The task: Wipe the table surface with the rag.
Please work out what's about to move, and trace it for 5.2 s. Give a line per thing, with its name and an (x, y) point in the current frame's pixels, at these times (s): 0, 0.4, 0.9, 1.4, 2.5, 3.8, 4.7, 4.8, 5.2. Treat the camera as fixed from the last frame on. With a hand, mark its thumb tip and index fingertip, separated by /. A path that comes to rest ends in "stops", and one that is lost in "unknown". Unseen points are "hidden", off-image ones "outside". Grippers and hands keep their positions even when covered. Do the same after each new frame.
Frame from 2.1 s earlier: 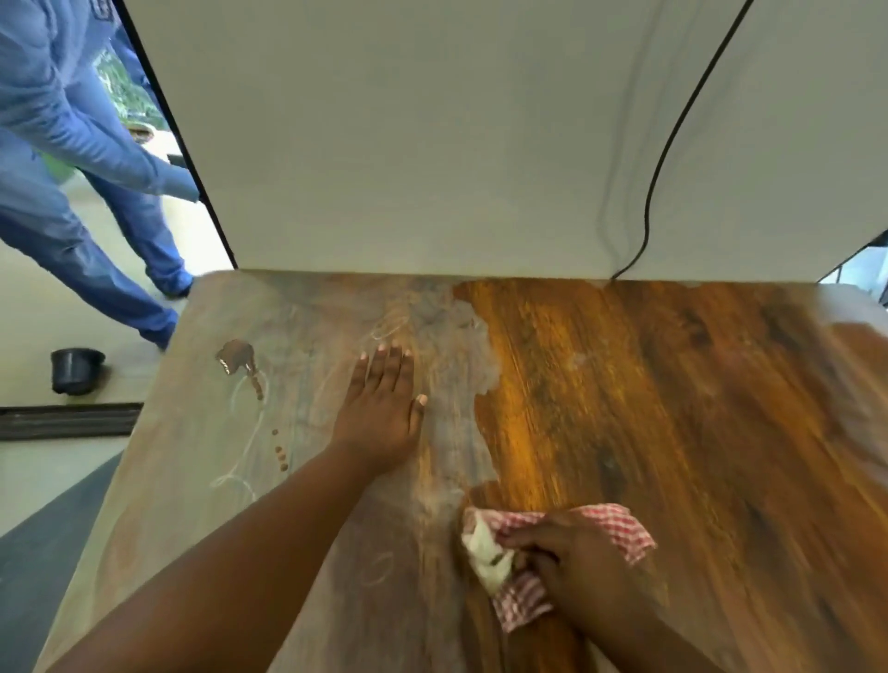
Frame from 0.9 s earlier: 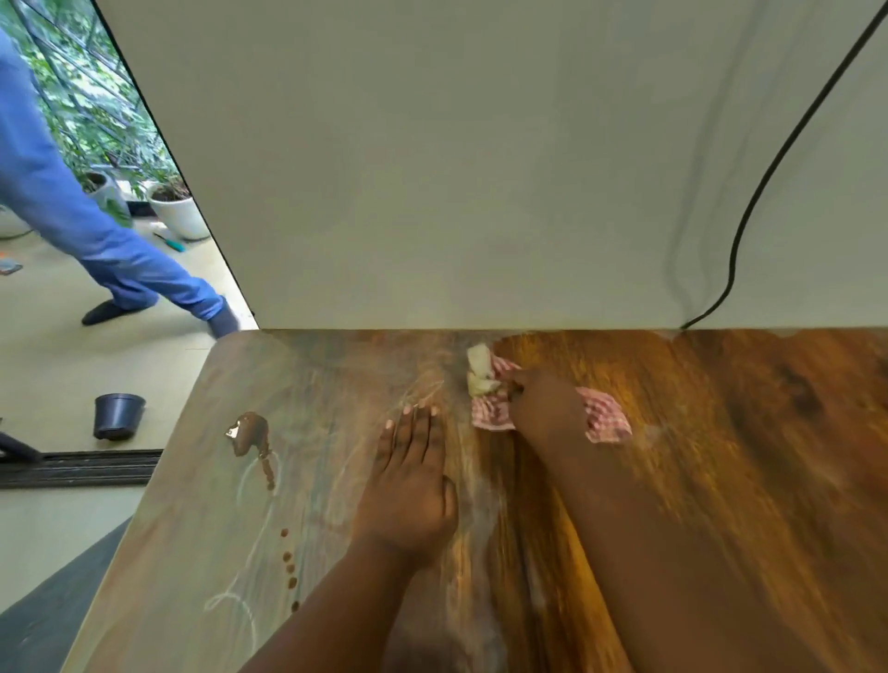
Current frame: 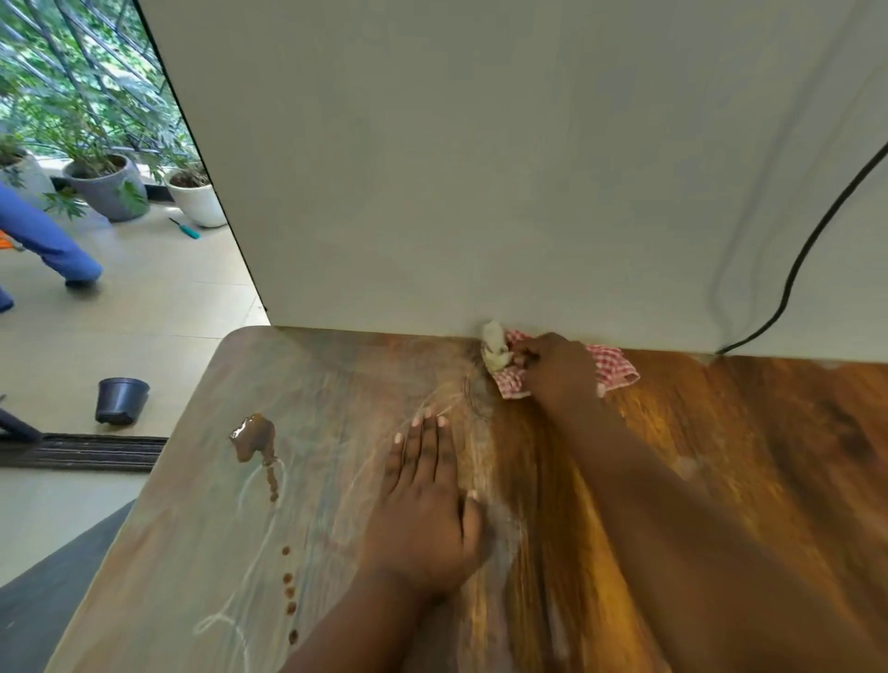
red and white checkered rag: (538, 365) (520, 378) (475, 360) (484, 361) (456, 503) outside outside outside hidden
left hand: (474, 488)/(440, 414) (475, 489)/(438, 410) (473, 489)/(434, 409) (470, 489)/(432, 411) (389, 556)/(348, 452) outside/(413, 601) outside outside outside
right hand: (529, 362)/(514, 348) (512, 382)/(494, 366) (464, 362)/(451, 345) (472, 365)/(454, 348) (438, 515)/(414, 483) outside outside outside unknown

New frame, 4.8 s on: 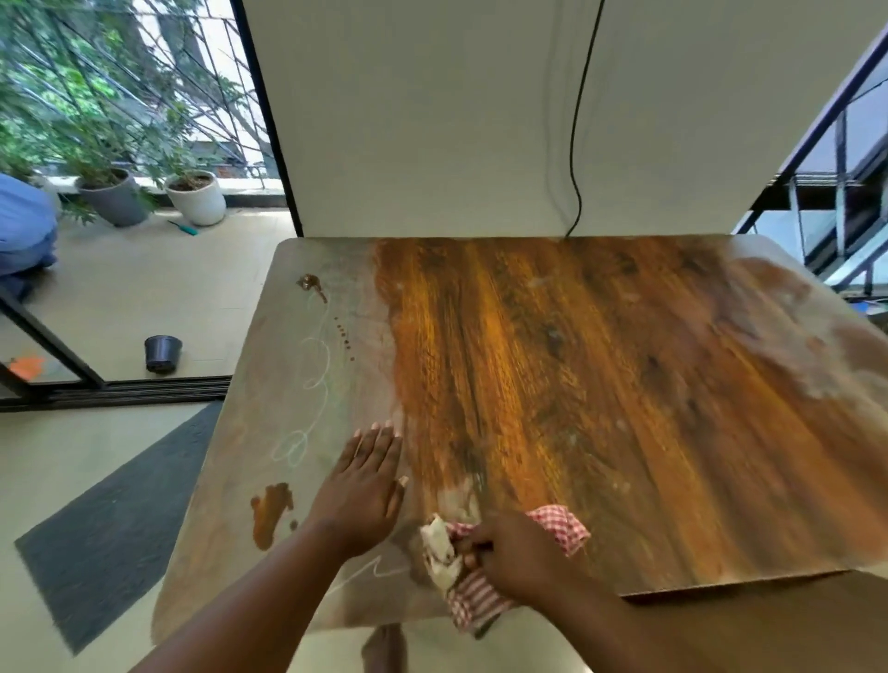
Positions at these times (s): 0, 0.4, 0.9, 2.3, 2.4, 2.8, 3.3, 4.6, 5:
red and white checkered rag: (486, 558) (466, 604) (492, 591) (469, 548) (423, 584) (501, 561) (449, 590) (420, 529) (436, 519)
left hand: (406, 470)/(394, 423) (388, 503)/(374, 451) (407, 506)/(398, 451) (321, 512)/(305, 463) (317, 520)/(305, 467) (263, 565)/(245, 500) (221, 538)/(197, 487) (228, 493)/(224, 446) (264, 474)/(252, 432)
right hand: (479, 548)/(454, 539) (454, 599)/(426, 585) (490, 600)/(456, 579) (455, 535)/(431, 517) (401, 587)/(378, 567) (493, 547)/(471, 534) (443, 589)/(414, 567) (405, 514)/(393, 489) (419, 512)/(404, 496)

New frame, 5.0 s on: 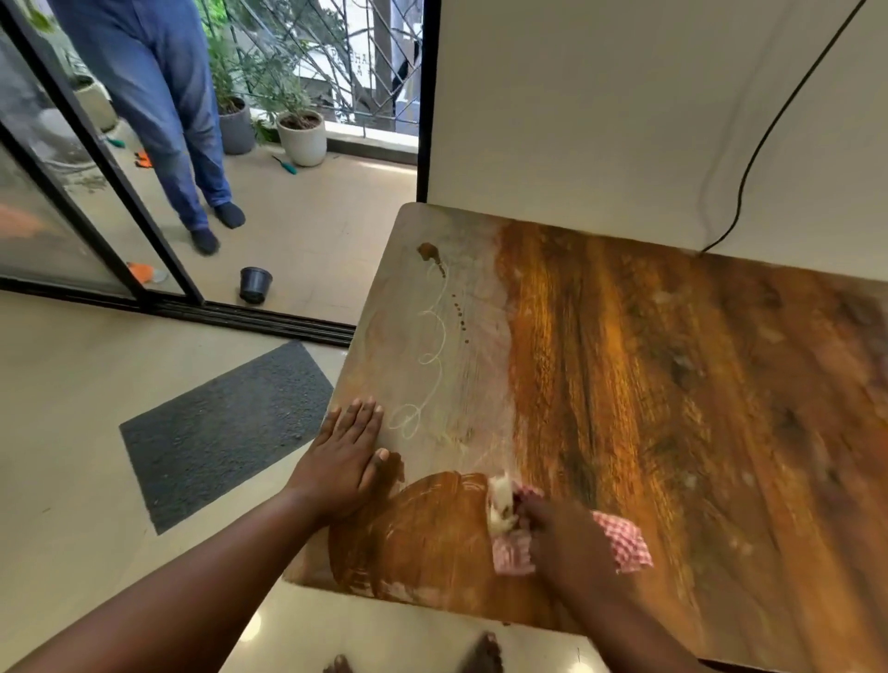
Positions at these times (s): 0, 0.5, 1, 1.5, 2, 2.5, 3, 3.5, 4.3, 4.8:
red and white checkered rag: (544, 531) (554, 476) (532, 482) (502, 468) (487, 409) (496, 353) (481, 320) (480, 273) (507, 236) (505, 224)
left hand: (385, 444)/(376, 400) (393, 421)/(376, 380) (411, 397)/(396, 360) (439, 337)/(430, 305) (423, 302)/(410, 276) stops
right hand: (527, 519)/(511, 498) (541, 469)/(515, 455) (528, 499)/(502, 486) (488, 484)/(473, 470) (474, 421)/(459, 411) (483, 364)/(466, 349) (477, 328)/(455, 314) (473, 270)/(457, 258) (493, 232)/(492, 223) (491, 218)/(488, 213)

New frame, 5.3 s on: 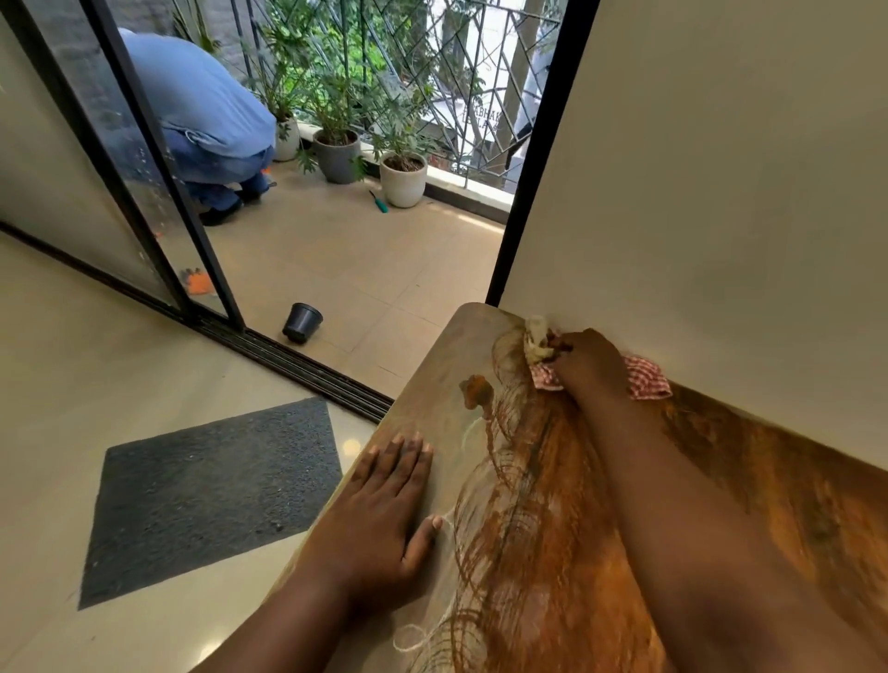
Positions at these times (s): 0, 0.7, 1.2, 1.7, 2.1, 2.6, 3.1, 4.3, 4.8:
red and white checkered rag: (580, 362) (527, 372) (515, 447) (484, 556) (438, 615) outside outside outside outside
left hand: (443, 512)/(430, 435) (440, 513)/(429, 437) (446, 518)/(418, 430) (393, 515)/(349, 413) (386, 592)/(358, 473) (382, 650)/(375, 512) outside/(334, 537) outside outside
right hand: (554, 355)/(550, 344) (519, 382)/(496, 361) (510, 463)/(476, 449) (472, 585)/(435, 568) (413, 652)/(383, 621) outside outside outside outside

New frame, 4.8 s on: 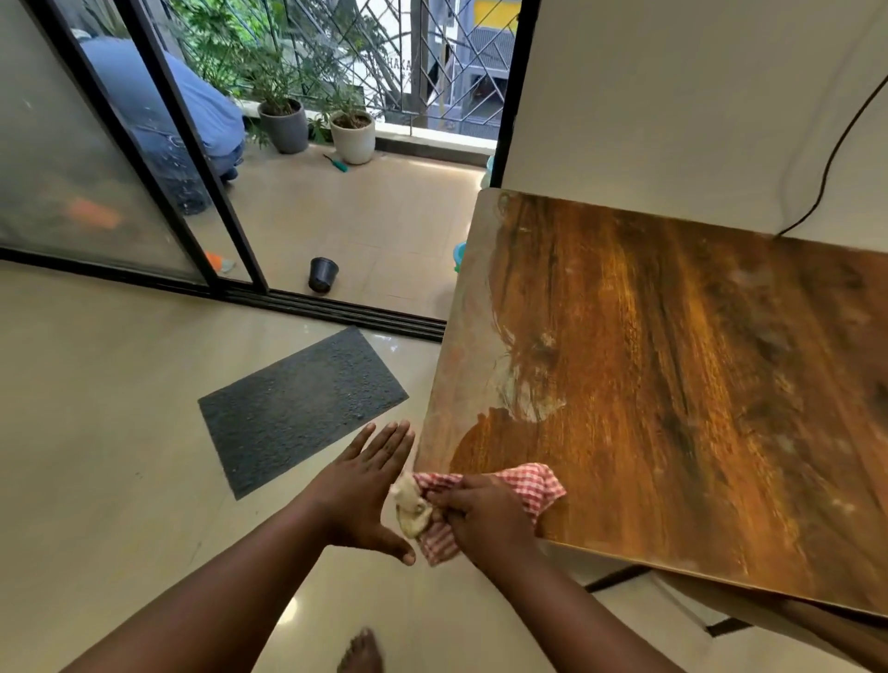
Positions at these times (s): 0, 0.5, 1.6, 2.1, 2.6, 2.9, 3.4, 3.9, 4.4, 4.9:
red and white checkered rag: (461, 505) (472, 466) (515, 391) (483, 368) (484, 318) (493, 351) (503, 345) (503, 296) (500, 260) (504, 231)
left hand: (419, 556)/(410, 425) (387, 502)/(389, 388) (434, 363)/(430, 334) (422, 355)/(416, 326) (413, 336)/(416, 303) (401, 314)/(405, 283) (435, 296)/(434, 275) (436, 283)/(433, 264) (472, 263)/(439, 241) (501, 276)/(440, 243)
right hand: (444, 504)/(429, 489) (462, 451)/(443, 440) (502, 395)/(483, 377) (469, 365)/(449, 359) (467, 313)/(453, 304) (483, 356)/(465, 351) (493, 352)/(477, 343) (490, 295)/(478, 284) (489, 259)/(475, 251) (493, 227)/(480, 221)

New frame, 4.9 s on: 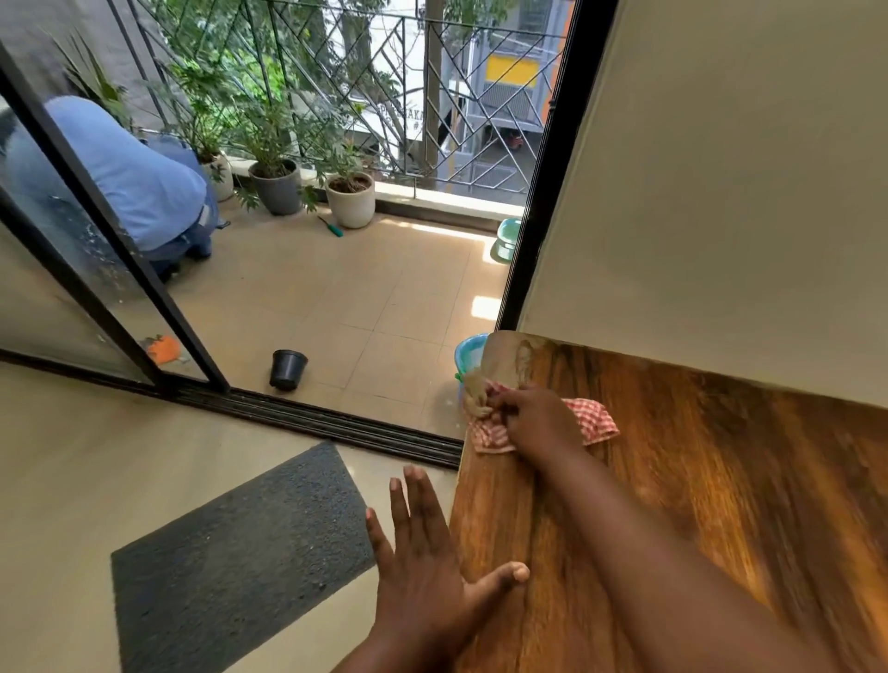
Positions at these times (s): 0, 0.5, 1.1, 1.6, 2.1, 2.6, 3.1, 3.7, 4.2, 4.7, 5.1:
red and white checkered rag: (524, 418) (518, 382) (520, 363) (527, 342) (526, 347) (693, 384) (629, 601) outside outside outside outside
left hand: (524, 567)/(416, 472) (520, 551)/(422, 464) (517, 555)/(423, 469) (516, 553)/(423, 466) (515, 553)/(423, 466) (513, 550)/(419, 467) (475, 523)/(426, 464) outside/(480, 671) outside outside outside
right hand: (506, 411)/(487, 395) (502, 380)/(482, 362) (503, 369)/(484, 353) (503, 343)/(493, 328) (510, 350)/(491, 335) (664, 377)/(659, 363) (613, 623)/(574, 580) outside outside outside outside

